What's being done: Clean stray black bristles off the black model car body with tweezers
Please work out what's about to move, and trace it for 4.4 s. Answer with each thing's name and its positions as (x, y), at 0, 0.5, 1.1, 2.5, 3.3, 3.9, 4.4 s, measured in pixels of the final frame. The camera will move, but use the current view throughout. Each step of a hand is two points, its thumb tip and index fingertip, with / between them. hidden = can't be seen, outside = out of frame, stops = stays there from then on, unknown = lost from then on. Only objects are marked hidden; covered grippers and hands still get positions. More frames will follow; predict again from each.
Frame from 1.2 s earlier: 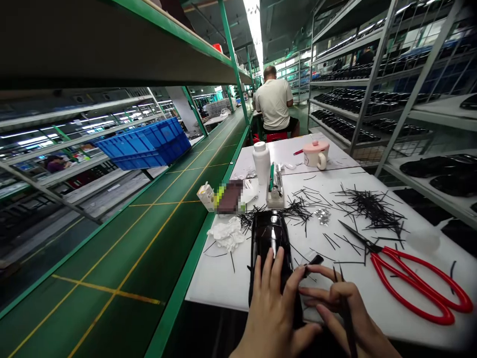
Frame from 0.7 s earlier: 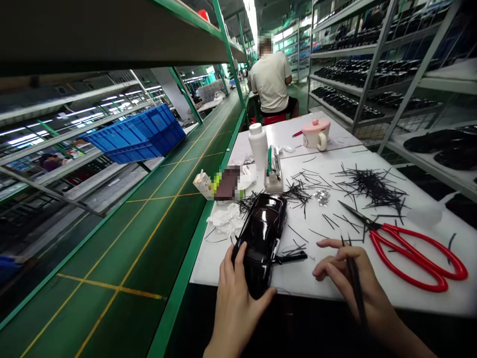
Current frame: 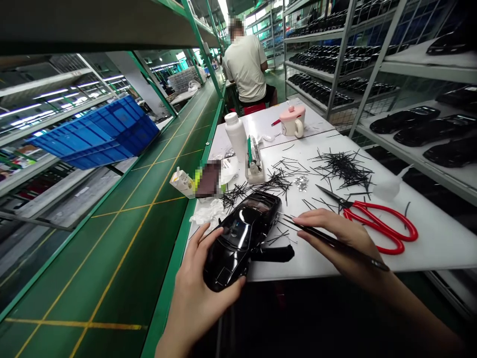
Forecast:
black model car body: (243, 240) (230, 240) (226, 238) (251, 231) stops
black tweezers: (335, 243) (297, 221) (285, 200) (290, 221) (317, 228) (319, 201) (317, 211)
left hand: (234, 271)/(222, 232) (241, 255)/(208, 223) (246, 249)/(213, 213) (245, 270)/(231, 233) (264, 225)/(284, 224) (267, 220)/(277, 219) (269, 217)/(274, 210)
right hand: (302, 237)/(293, 225) (280, 222)/(277, 222) (273, 210)/(275, 212) (276, 237)/(280, 236) (293, 244)/(292, 243) (323, 214)/(326, 215) (300, 188)/(298, 191)

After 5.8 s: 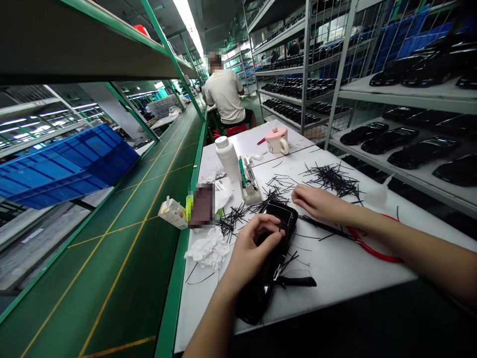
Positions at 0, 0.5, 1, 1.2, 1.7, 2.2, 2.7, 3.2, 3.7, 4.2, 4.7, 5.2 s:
left hand: (283, 234)/(279, 225) (286, 233)/(281, 226) (288, 237)/(285, 231) (289, 236)/(285, 232) (289, 236)/(285, 232) (290, 237)/(285, 232) (286, 234)/(282, 229) (291, 237)/(286, 230) (288, 235)/(280, 235) (288, 235)/(278, 237) (289, 240)/(274, 241) (282, 249)/(285, 240)
right hand: (295, 200)/(297, 206) (288, 229)/(294, 233) (287, 233)/(291, 237) (288, 233)/(292, 237) (286, 231)/(292, 236) (286, 231)/(291, 236) (286, 230)/(290, 233) (287, 236)/(290, 237) (287, 233)/(290, 236) (288, 233)/(292, 236) (290, 231)/(293, 235) (298, 226)/(302, 230)

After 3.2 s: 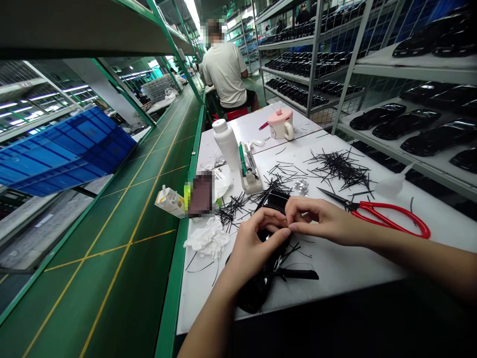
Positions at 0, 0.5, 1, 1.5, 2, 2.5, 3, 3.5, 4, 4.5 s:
left hand: (292, 230)/(287, 223) (290, 228)/(281, 228) (290, 229)/(279, 230) (290, 233)/(275, 234) (282, 242)/(286, 233) (279, 239)/(281, 239) (283, 237)/(277, 238) (279, 245)/(283, 237) (278, 241)/(281, 232) (270, 230)/(268, 223)
right hand: (288, 229)/(291, 230) (288, 226)/(292, 230) (290, 226)/(294, 230) (292, 225)/(295, 228) (301, 220)/(305, 224) (301, 223)/(305, 225) (297, 241)/(280, 233) (299, 245)/(291, 244) (298, 251)/(290, 253) (289, 253)/(281, 255)

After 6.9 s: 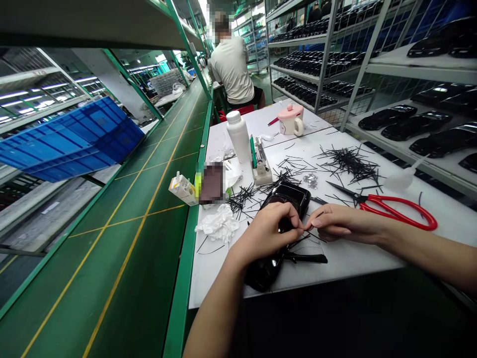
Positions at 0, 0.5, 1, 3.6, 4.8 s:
tiny silver part: (304, 228) (304, 229) hidden (298, 216) hidden
left hand: (301, 232)/(294, 231) (303, 231)/(290, 231) (295, 220)/(286, 223) (294, 216)/(282, 219) (293, 216)/(282, 218)
right hand: (308, 225)/(305, 233) (308, 225)/(307, 234) (382, 209)/(381, 203) unknown

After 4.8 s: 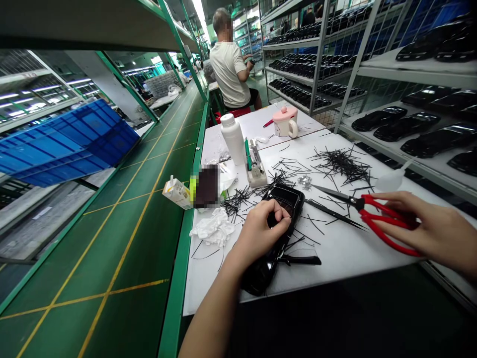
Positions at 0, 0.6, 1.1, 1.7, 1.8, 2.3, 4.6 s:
translucent squeeze bottle with nozzle: (390, 181) (390, 181) (383, 190) (312, 232) (311, 232) (311, 231) hidden
right hand: (375, 226)/(368, 201) (382, 177)/(403, 157) (357, 196)/(366, 183) (292, 226)/(296, 238) stops

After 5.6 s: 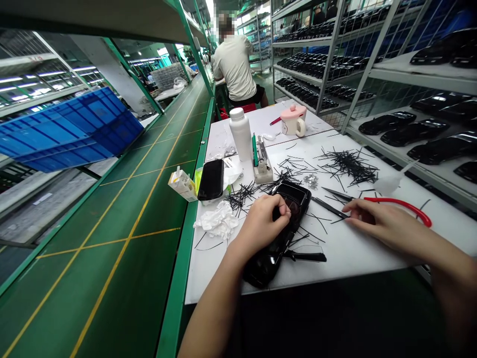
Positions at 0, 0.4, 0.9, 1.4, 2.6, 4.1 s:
black tweezers: (333, 210) (356, 198) (375, 206) (362, 210) (355, 211) (356, 216)
left hand: (287, 215)/(281, 218) (288, 215)/(282, 218) (296, 219)/(287, 223) (297, 220)/(288, 224) (297, 220)/(288, 225) (294, 221)/(286, 222)
right hand: (347, 218)/(345, 216) (361, 211)/(356, 193) (344, 215)/(347, 206) (329, 217)/(333, 213) (325, 219)/(329, 215) (327, 225)/(330, 221)

